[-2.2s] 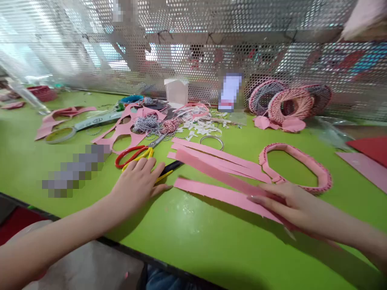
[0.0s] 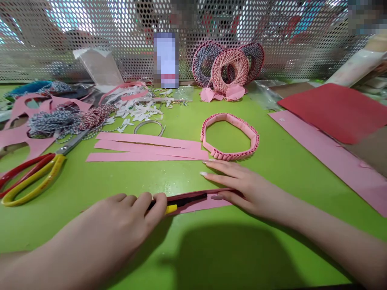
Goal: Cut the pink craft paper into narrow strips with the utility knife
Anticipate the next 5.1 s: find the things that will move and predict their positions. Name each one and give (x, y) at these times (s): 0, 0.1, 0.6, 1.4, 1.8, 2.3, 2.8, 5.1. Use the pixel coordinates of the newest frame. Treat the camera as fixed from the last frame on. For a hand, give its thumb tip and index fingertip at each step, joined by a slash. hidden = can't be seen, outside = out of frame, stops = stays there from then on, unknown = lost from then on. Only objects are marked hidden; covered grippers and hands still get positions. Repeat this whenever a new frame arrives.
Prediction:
yellow and black utility knife: (168, 207) (166, 207) (153, 209) (169, 239) (181, 259) (163, 265) (159, 206) (163, 199)
long folded pink paper strip: (171, 197) (170, 197) (167, 197) (157, 199) (164, 158) (148, 180) (138, 184) (137, 180)
narrow pink paper strip: (186, 209) (186, 209) (186, 209) (186, 209) (146, 203) (92, 236) (51, 206) (51, 206)
left hand: (126, 217)/(161, 202) (125, 217)/(160, 202) (113, 216)/(144, 208) unknown
right hand: (217, 192)/(203, 178) (216, 191)/(203, 178) (218, 190)/(204, 178) (202, 193)/(203, 190) (198, 179)/(204, 182) (201, 197)/(202, 203) (197, 200)/(192, 177) (189, 203)/(177, 185)

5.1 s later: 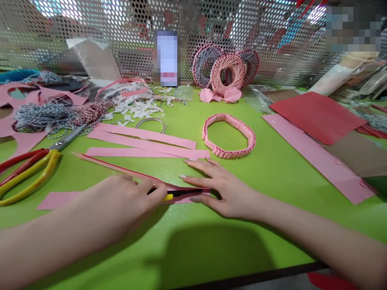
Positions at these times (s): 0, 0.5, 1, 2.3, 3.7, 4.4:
yellow and black utility knife: (168, 195) (161, 196) (154, 197) hidden (143, 166) (150, 154)
long folded pink paper strip: (142, 176) (142, 177) (141, 177) (135, 179) (206, 124) (201, 136)
narrow pink paper strip: (67, 199) (67, 199) (67, 199) (67, 199) (152, 183) (156, 167)
left hand: (128, 198)/(158, 194) (121, 199)/(152, 193) (123, 202)/(140, 204) unknown
right hand: (194, 197)/(181, 181) (193, 199)/(181, 181) (193, 198)/(181, 181) (190, 193)/(187, 186) (242, 151)/(233, 152) (235, 159)/(222, 157)

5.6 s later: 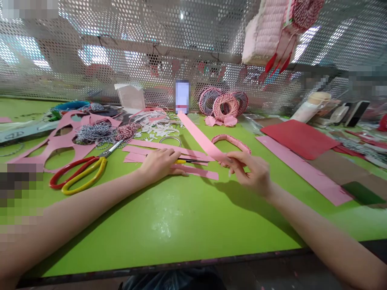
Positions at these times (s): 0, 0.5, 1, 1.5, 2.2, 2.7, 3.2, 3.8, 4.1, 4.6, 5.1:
yellow and black utility knife: (180, 161) (165, 159) (180, 163) (182, 160) (142, 97) (135, 88) stops
long folded pink paper strip: (203, 140) (195, 141) (192, 169) (174, 179) (171, 87) (162, 87) (166, 87) (163, 83) stops
narrow pink paper strip: (184, 170) (183, 162) hidden hidden (157, 186) (157, 184) (158, 189) (158, 188) (159, 185) (162, 185) (162, 184)
left hand: (185, 173)/(176, 159) (176, 160)/(173, 155) (184, 174)/(190, 155) (191, 176)/(180, 174) (161, 128)/(149, 125) (159, 118)/(145, 118) (160, 121)/(147, 120) (160, 119)/(145, 122) (159, 120)/(147, 121) (159, 118)/(145, 118) (161, 121)/(143, 123)
right hand: (230, 160)/(223, 159) (229, 148)/(226, 150) (208, 159)/(204, 166) (220, 215)/(187, 169) (151, 213)/(156, 175) (146, 213)/(147, 180) (157, 190)/(151, 185) (173, 186)/(160, 188) (174, 183)/(163, 188) (176, 180)/(167, 182) (174, 181)/(164, 182)

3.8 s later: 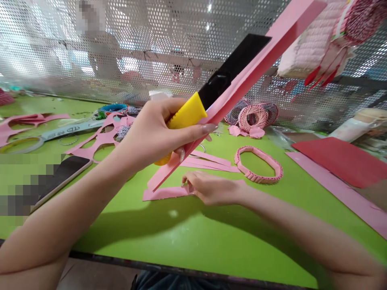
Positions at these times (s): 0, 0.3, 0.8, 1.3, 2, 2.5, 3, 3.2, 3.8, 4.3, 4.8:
yellow and black utility knife: (200, 102) (199, 103) (200, 102) (202, 103) (203, 105) (217, 126) (215, 130) (212, 134) (208, 139) (207, 143) (175, 128)
long folded pink paper strip: (229, 100) (228, 99) (230, 99) (231, 99) (234, 103) (239, 128) (236, 131) (222, 142) (226, 146) (225, 149) (247, 172)
narrow pink paper strip: (184, 191) (185, 188) (188, 188) (188, 188) (186, 190) (186, 176) (166, 181) hidden hidden hidden (196, 165)
left hand: (217, 130)/(202, 131) (216, 131)/(204, 131) (218, 129)/(204, 128) (221, 133)/(201, 132) (219, 134)/(201, 135) (228, 150)/(208, 149) (219, 149)/(203, 151) (214, 151)/(201, 154) (214, 160)/(207, 157) (219, 161)/(211, 157) (186, 140)/(172, 143)
right hand: (200, 191)/(187, 192) (201, 189)/(190, 192) (202, 186)/(193, 186) (201, 186)/(190, 186) (199, 189)/(190, 190) (180, 181)/(171, 173) (180, 167)/(176, 160) (191, 176)/(184, 171) (205, 172)/(203, 178) (216, 161)/(207, 156) (247, 172)/(248, 181)

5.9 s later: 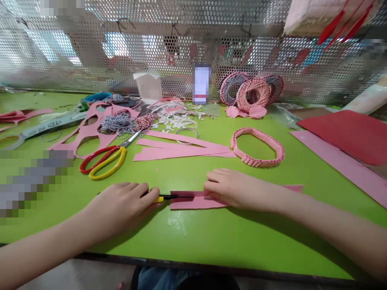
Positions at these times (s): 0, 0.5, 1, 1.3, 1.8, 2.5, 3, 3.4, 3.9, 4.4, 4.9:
yellow and black utility knife: (156, 198) (162, 199) (156, 199) (153, 200) (142, 199) (124, 201) (116, 185) stops
long folded pink paper strip: (233, 197) (237, 198) (239, 199) (240, 199) (241, 199) (243, 199) (226, 189) (211, 215) (197, 218) (202, 221) (198, 224)
left hand: (157, 200)/(152, 199) (157, 201)/(157, 203) (141, 204)/(150, 204) (140, 201)/(145, 207) (131, 200)/(135, 207) (120, 201)/(115, 210) (165, 180)/(172, 174) (177, 171)/(180, 178) (182, 180)/(179, 192) (186, 181)/(183, 189) (178, 176)/(177, 191)
right hand: (208, 196)/(212, 199) (210, 195)/(208, 198) (211, 195)/(209, 200) (198, 197)/(205, 197) (198, 197)/(204, 197) (196, 196)/(205, 197) (210, 181)/(204, 178) (201, 184)/(198, 185) (182, 162)/(197, 179) (194, 169)/(181, 170) (193, 176)/(186, 180)

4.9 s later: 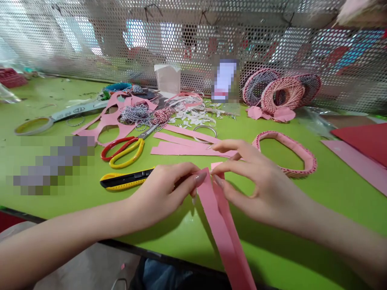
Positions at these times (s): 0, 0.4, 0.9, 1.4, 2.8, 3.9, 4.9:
long folded pink paper strip: (224, 230) (222, 230) (225, 231) (220, 229) (227, 232) (230, 235) (226, 233)
left hand: (202, 175)/(199, 190) (202, 180)/(199, 194) (203, 181)/(204, 193) (203, 179)/(201, 195) (205, 185)/(200, 203) (205, 186)/(201, 202) (202, 182)/(202, 195)
right hand: (220, 178)/(211, 180) (216, 178)/(206, 176) (219, 178)/(211, 184) (234, 171)/(221, 171) (217, 183)/(211, 187) (220, 191)/(212, 194) (224, 189)/(216, 195)

